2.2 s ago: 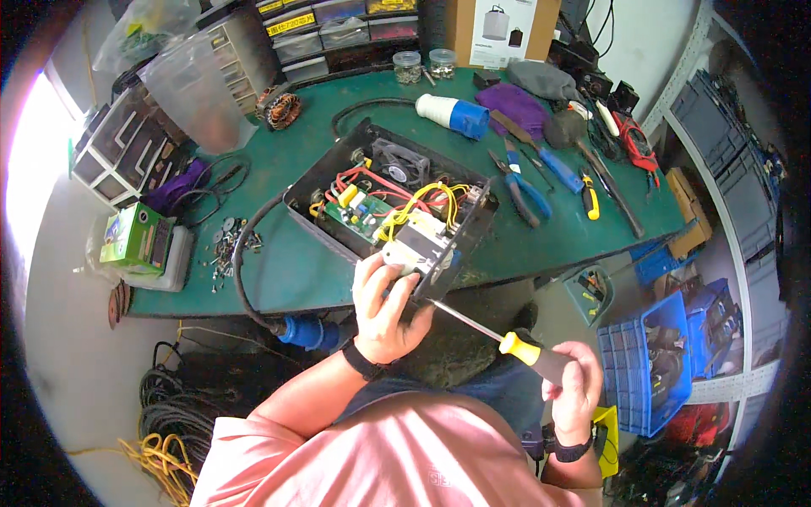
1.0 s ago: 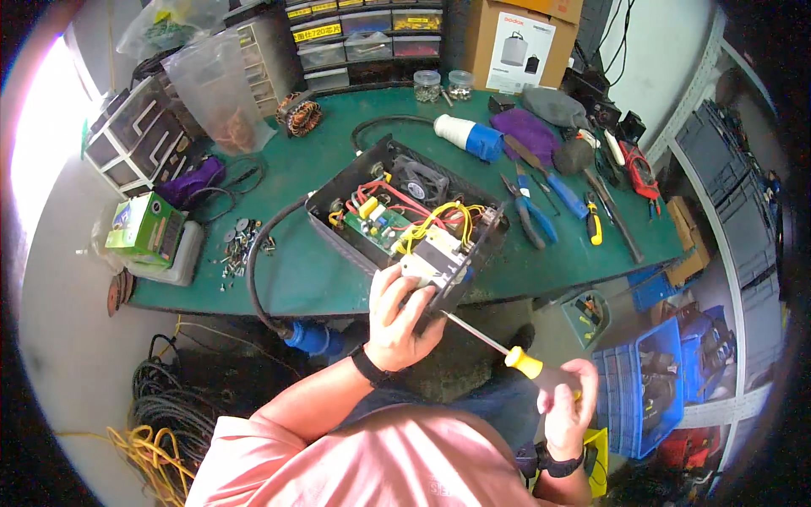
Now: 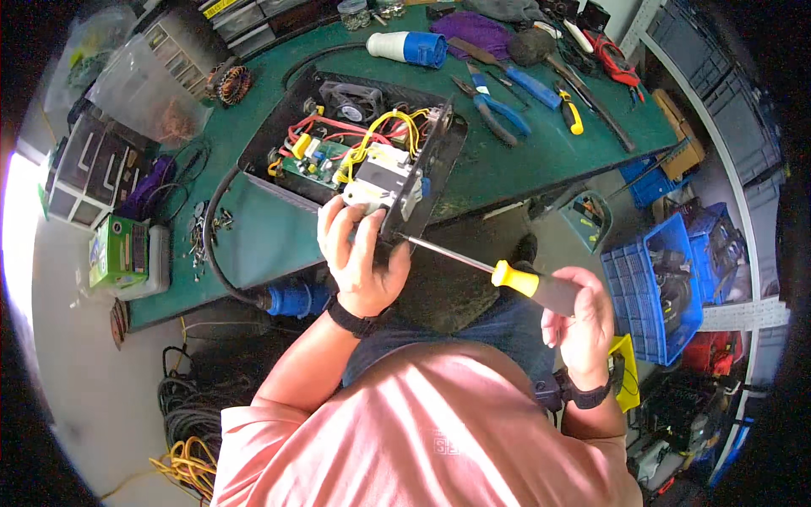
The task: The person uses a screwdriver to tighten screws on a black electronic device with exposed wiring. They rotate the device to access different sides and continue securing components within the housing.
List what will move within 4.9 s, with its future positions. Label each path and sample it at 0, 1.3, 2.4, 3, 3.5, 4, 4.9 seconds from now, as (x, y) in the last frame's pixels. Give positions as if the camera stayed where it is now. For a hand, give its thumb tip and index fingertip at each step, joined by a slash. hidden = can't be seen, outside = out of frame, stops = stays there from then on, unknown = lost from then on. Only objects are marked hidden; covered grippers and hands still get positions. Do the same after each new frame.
yellow and black screwdriver: (503, 274) (512, 267) (512, 276) (516, 273) (513, 275) (538, 275) (544, 268)
left hand: (394, 242)/(379, 211) (376, 249)/(375, 214) (394, 249)/(401, 225) (403, 249)/(397, 233) (406, 256)/(397, 242) (421, 249)/(409, 240) (411, 238)/(409, 225)
right hand: (567, 306)/(568, 267) (569, 295)/(589, 252) (555, 308)/(580, 277) (570, 310)/(592, 263) (554, 317)/(581, 289) (590, 306)/(601, 286) (592, 295)/(598, 282)

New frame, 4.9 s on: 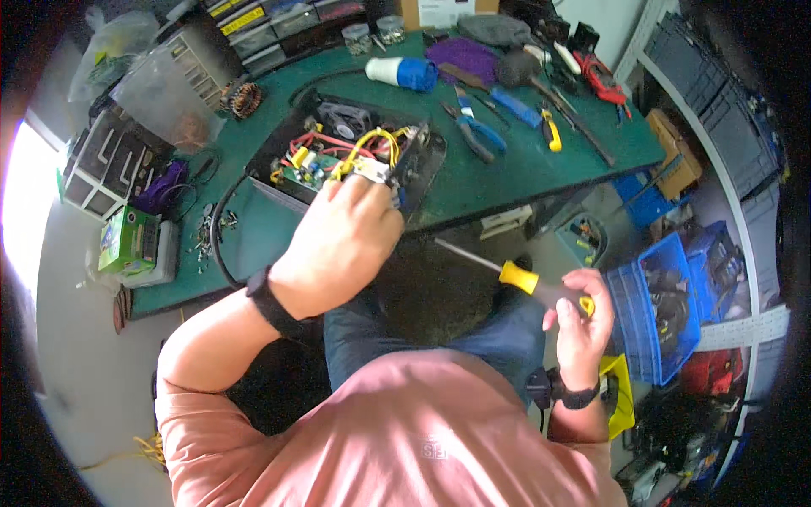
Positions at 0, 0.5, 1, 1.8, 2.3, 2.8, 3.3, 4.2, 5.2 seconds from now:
yellow and black screwdriver: (513, 274) (527, 283) (548, 290) (578, 265) (522, 259) (496, 282) (460, 280) stops
small metal screw: (438, 241) (441, 259) hidden hidden hidden hidden hidden hidden hidden
left hand: (385, 239)/(384, 227) (410, 285)/(404, 273) (463, 213)/(463, 206) (216, 210)/(215, 200) (191, 228)/(190, 223) (287, 237)/(268, 192) (381, 261)/(353, 187) (390, 252)/(358, 191) (385, 251)/(361, 195)
right hand: (560, 300)/(567, 287) (580, 294)/(584, 282) (594, 305)/(600, 297) (618, 292)/(605, 275) (567, 297)/(543, 275) (539, 307)/(528, 290) (504, 303)/(495, 286) (504, 298)/(491, 278) (514, 285)/(496, 288)

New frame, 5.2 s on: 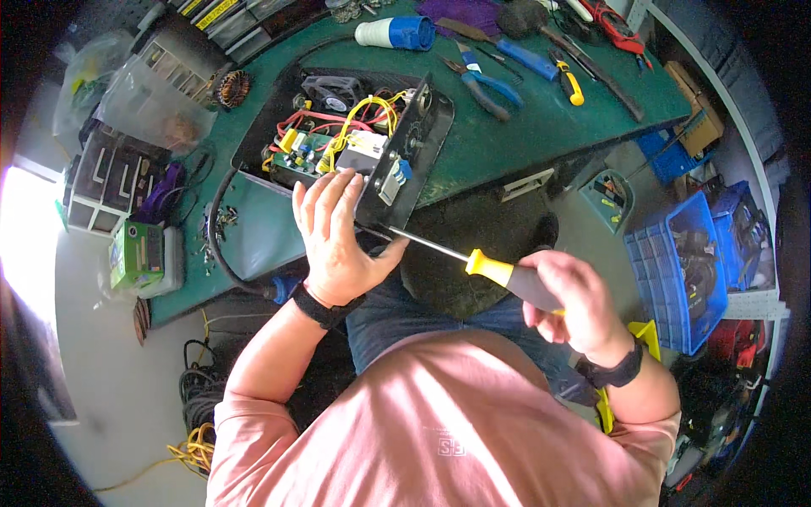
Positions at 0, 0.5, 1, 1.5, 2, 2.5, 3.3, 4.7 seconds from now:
left hand: (395, 233)/(359, 175) (396, 233)/(360, 174) (397, 238)/(359, 175) (375, 190)/(354, 197) (369, 184)/(350, 203) (366, 182)/(348, 205) (360, 180)/(347, 203) (376, 187)/(368, 202)
right hand: (543, 267)/(523, 269) (568, 237)/(534, 243) (532, 296)/(540, 260) (525, 295)/(529, 267) (522, 304)/(543, 263) (539, 279)/(544, 241) (513, 304)/(544, 262) (531, 291)/(553, 250)

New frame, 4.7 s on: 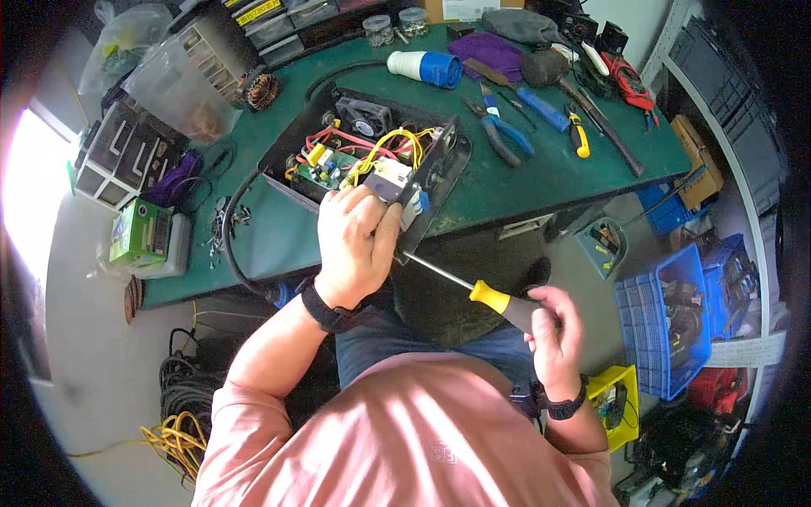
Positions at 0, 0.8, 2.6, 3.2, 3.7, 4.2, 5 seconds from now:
open black electronic device with wiring: (361, 164) (377, 164) (380, 165) (378, 165) (378, 165) (397, 168) (380, 161)
left hand: (393, 213)/(383, 225) (383, 204)/(368, 224) (380, 205)/(369, 223) (378, 202)/(367, 222) (378, 203)/(366, 224) (393, 223)/(400, 217) (393, 252)/(392, 246)

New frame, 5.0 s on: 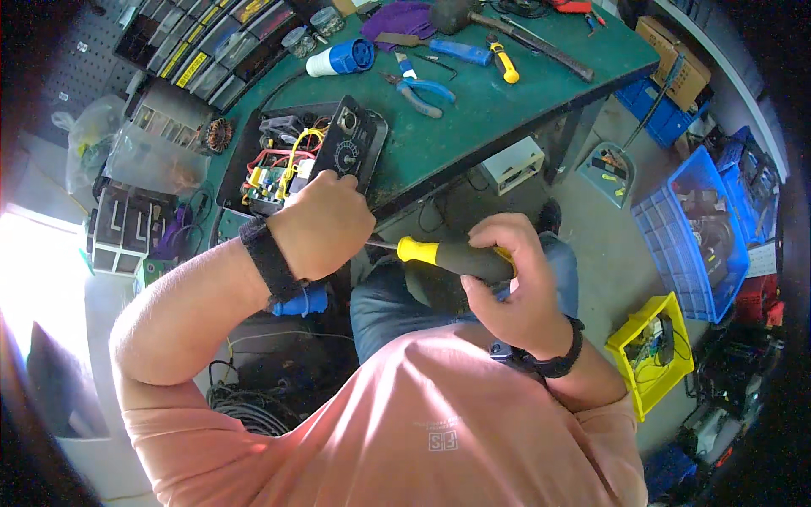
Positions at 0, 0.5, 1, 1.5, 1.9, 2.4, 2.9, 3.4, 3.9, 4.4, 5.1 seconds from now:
yellow and black screwdriver: (416, 251) (421, 249) (443, 247) (448, 246) (451, 247) (453, 248) (453, 248) (456, 248) (454, 250) (457, 250) (503, 187)
left hand: (338, 238)/(337, 233) (336, 233)/(331, 229) (333, 236)/(337, 229) (333, 241)/(336, 236) (342, 239)/(336, 237) (341, 239)/(340, 235) (342, 243)/(344, 240) (341, 244)/(342, 240) (341, 241)/(344, 235) (342, 240)/(343, 236) (260, 275)/(253, 266)
right hand: (465, 270)/(479, 237) (469, 271)/(479, 246) (488, 270)/(505, 245) (490, 270)/(509, 245) (493, 270)/(510, 246) (492, 273)/(509, 247) (490, 272)/(506, 248) (490, 273)/(509, 249) (489, 273)/(508, 249) (492, 273)/(510, 249) (557, 207)/(581, 183)

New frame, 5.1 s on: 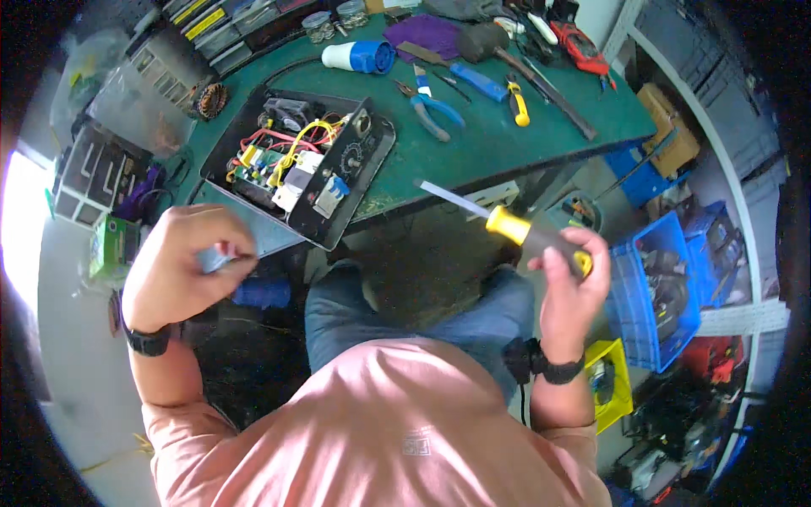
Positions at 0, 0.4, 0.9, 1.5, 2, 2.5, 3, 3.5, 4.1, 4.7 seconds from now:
yellow and black screwdriver: (506, 224) (428, 86) (437, 92) (353, 98) (330, 92) stops
open black electronic device with wiring: (298, 162) (298, 162) (298, 162) (298, 162) (292, 161) (295, 162) (292, 162) (294, 161) (284, 156) (278, 157)
small metal screw: (243, 257) (220, 310) hidden hidden hidden hidden hidden hidden hidden hidden
left hand: (245, 265)/(240, 254) (223, 318)/(212, 312) (176, 276)/(169, 273) (172, 239)/(167, 229) (334, 280)/(265, 204) (337, 240)/(288, 187) (340, 245)/(294, 195) (356, 248)/(288, 194) (342, 236)/(287, 194) (340, 232)/(282, 189)
right hand: (545, 250)/(570, 232) (472, 108)/(480, 87) (475, 106)/(471, 82) (414, 139)/(409, 117) (373, 154)/(354, 141) (350, 166)/(356, 151) (354, 158)/(357, 144) (318, 217)/(310, 179) (293, 226)/(309, 213) (292, 206)/(303, 198)

